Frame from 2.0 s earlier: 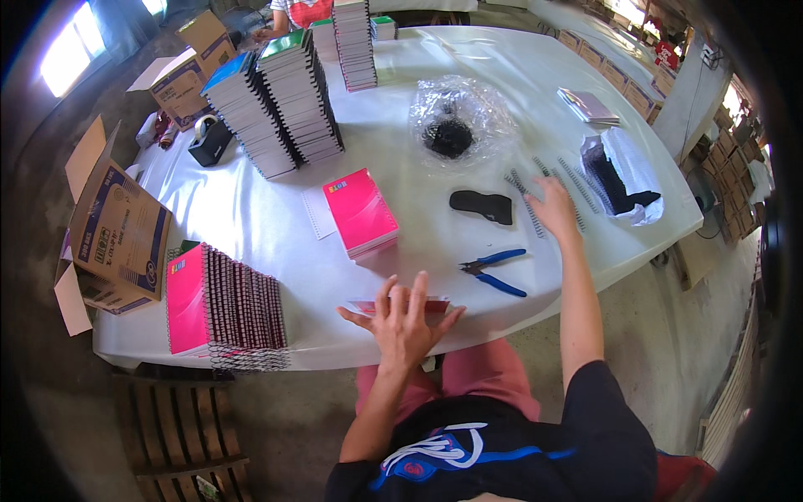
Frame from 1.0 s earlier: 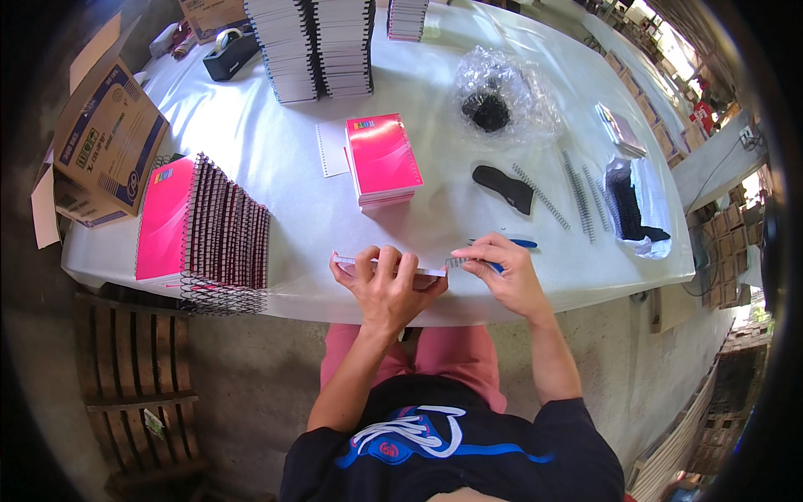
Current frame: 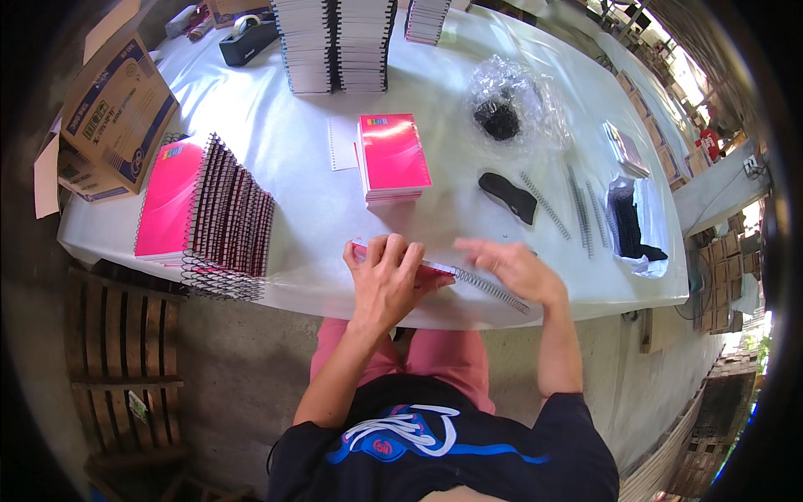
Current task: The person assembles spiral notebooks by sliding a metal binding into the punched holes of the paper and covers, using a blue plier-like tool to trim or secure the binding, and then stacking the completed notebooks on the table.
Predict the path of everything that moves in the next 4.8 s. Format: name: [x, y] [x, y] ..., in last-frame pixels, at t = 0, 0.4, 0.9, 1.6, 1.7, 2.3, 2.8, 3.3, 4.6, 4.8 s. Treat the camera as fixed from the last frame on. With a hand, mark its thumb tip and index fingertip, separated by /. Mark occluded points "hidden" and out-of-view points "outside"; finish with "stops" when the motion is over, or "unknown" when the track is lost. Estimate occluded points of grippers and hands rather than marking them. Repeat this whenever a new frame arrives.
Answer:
pink notebook: [404, 264] [406, 270] [407, 273] [409, 271] [398, 264] [420, 271] [405, 240] [401, 230] [185, 187] [190, 188]
metal spiral coil: [491, 289] [480, 303] [476, 291] [443, 282] [448, 285] [432, 263] [421, 231] [418, 223] [147, 179] [151, 177]
blue-handled pliers: [510, 258] [510, 258] [510, 258] [510, 258] [510, 258] [510, 258] [472, 284] [433, 296] [513, 253] [513, 253]
black rubber pad: [508, 197] [519, 229] [453, 261] [436, 238] [432, 278] [498, 188] stops
left hand: [442, 281]/[417, 255] [443, 288]/[411, 265] [441, 294]/[413, 266] [432, 288]/[379, 236] [430, 286]/[373, 233] [404, 255]/[380, 245] [402, 258]/[391, 246] [404, 266]/[396, 250] [143, 231]/[141, 226] [149, 232]/[149, 217]
right hand: [483, 249]/[471, 234] [511, 241]/[511, 221] [465, 262]/[449, 252] [439, 243]/[428, 231] [425, 263]/[414, 250] [513, 207]/[517, 183] [456, 302]/[463, 267] [422, 315]/[424, 278] [193, 149]/[203, 124] [198, 138]/[202, 127]

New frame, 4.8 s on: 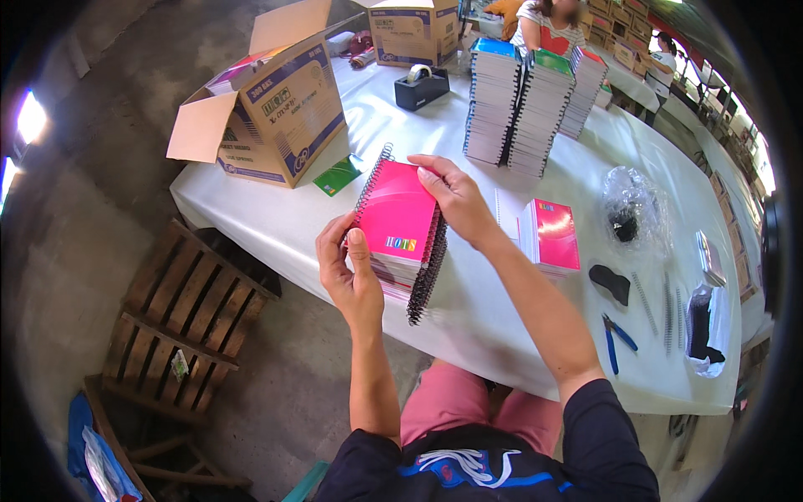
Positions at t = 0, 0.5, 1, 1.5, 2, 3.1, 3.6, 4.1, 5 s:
pink notebook: [556, 233] [552, 237] [541, 321] [527, 324] [532, 321] [537, 324] [533, 325] [535, 328] [537, 334]
metal spiral coil: [645, 301] [645, 301] [645, 301] [643, 310] [596, 340] [594, 347] [593, 353] [589, 360] [590, 363]
black rubber pad: [610, 282] [610, 282] [610, 282] [610, 282] [610, 282] [610, 282] [610, 282] [591, 360] [573, 335]
left hand: [353, 231]/[348, 218] [351, 436]/[314, 387] [569, 342]/[557, 307] [552, 336]/[540, 326] [559, 337]/[543, 325] [560, 342]/[551, 319] [559, 346]/[543, 326] [559, 354]/[540, 331] [553, 358]/[540, 334]
right hand: [418, 172]/[413, 162] [557, 245]/[573, 244] [561, 339]/[561, 313] [625, 301]/[627, 287] [579, 342]/[577, 332] [580, 346]/[578, 339] [598, 322]/[591, 308] [591, 345]/[591, 337] [571, 336]/[567, 325]

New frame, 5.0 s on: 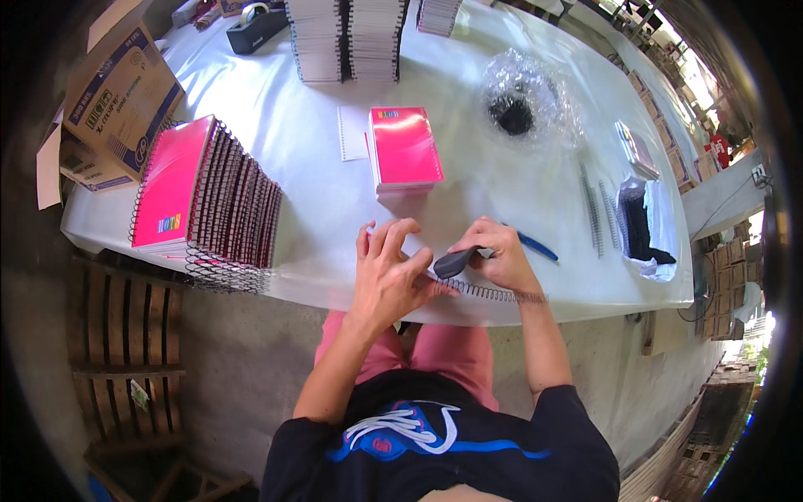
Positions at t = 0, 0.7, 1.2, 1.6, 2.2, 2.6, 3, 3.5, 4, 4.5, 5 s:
pink notebook: [414, 266] [424, 266] [423, 264] [427, 267] [417, 233] [408, 227] [401, 227] [304, 254] [144, 132] [177, 187] [179, 180]
metal spiral coil: [492, 292] [459, 276] [444, 268] [440, 264] [434, 225] [428, 222] [408, 213] [248, 236] [222, 217] [210, 209] [216, 189]
blue-handled pliers: [532, 245] [532, 245] [532, 245] [532, 245] [459, 287] [443, 292] [467, 282] [527, 249] stops
black rubber pad: [462, 260] [452, 230] [444, 251] [520, 186] [524, 200] stops
left hand: [444, 290]/[416, 267] [437, 278]/[402, 241] [436, 278]/[382, 226] [410, 253]/[392, 238] [412, 257]/[396, 255] [399, 258]/[395, 255] [391, 248]/[358, 240] [255, 301]/[180, 294] [133, 253]/[133, 219] [166, 239]/[142, 208] [145, 252]/[142, 202]
right hand: [464, 260]/[453, 249] [454, 248]/[439, 236] [430, 241]/[414, 225] [535, 214]/[543, 185] [447, 309]/[451, 267] [432, 313]/[429, 277] [460, 294]/[456, 265] [381, 213]/[408, 113] [130, 129]/[104, 125] [199, 108]/[199, 99] [206, 92]/[210, 89]

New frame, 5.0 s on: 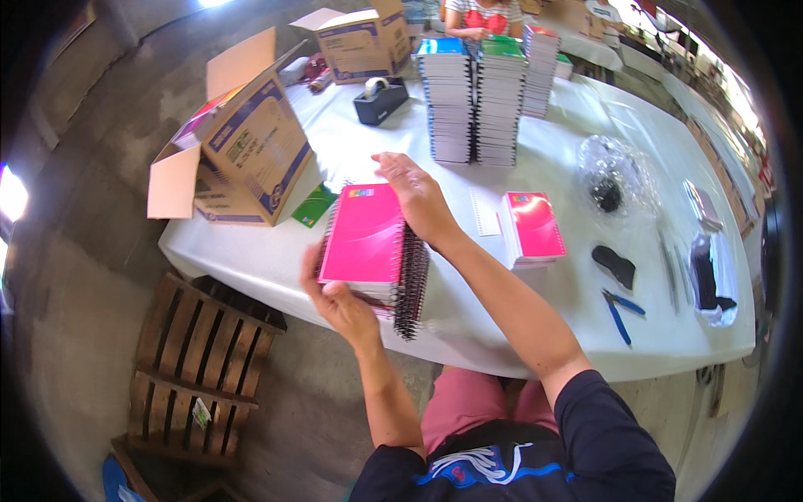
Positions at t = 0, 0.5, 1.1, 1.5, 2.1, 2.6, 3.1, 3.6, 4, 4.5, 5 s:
pink notebook: [536, 225] [539, 221] [546, 314] [546, 318] [531, 314] [535, 315] [540, 320] [549, 325] stops
metal spiral coil: [669, 271] [669, 271] [669, 271] [668, 263] [603, 311] [600, 321] [601, 325] [604, 343] [598, 342] [601, 346] [576, 328]
black rubber pad: [614, 266] [614, 266] [614, 266] [614, 266] [614, 266] [614, 266] [614, 266] [612, 256] [602, 323] [601, 341] [566, 305]
left hand: [328, 289]/[311, 247] [529, 443]/[500, 420] [563, 332]/[540, 309] [566, 324]/[542, 309] [562, 323]/[541, 305] [564, 321]/[545, 306] [566, 337]/[556, 303] [570, 338]/[549, 315] [570, 344]/[545, 319] [570, 340]/[548, 314] [560, 335]/[529, 297]
right hand: [384, 165]/[377, 161] [542, 231]/[561, 228] [646, 274]/[657, 251] [678, 261]/[678, 233] [588, 317]/[588, 302] [584, 331]/[582, 314] [589, 326]/[583, 305] [630, 272]/[621, 251] [589, 324]/[586, 318] [587, 327]/[581, 321] [571, 312]/[561, 300]

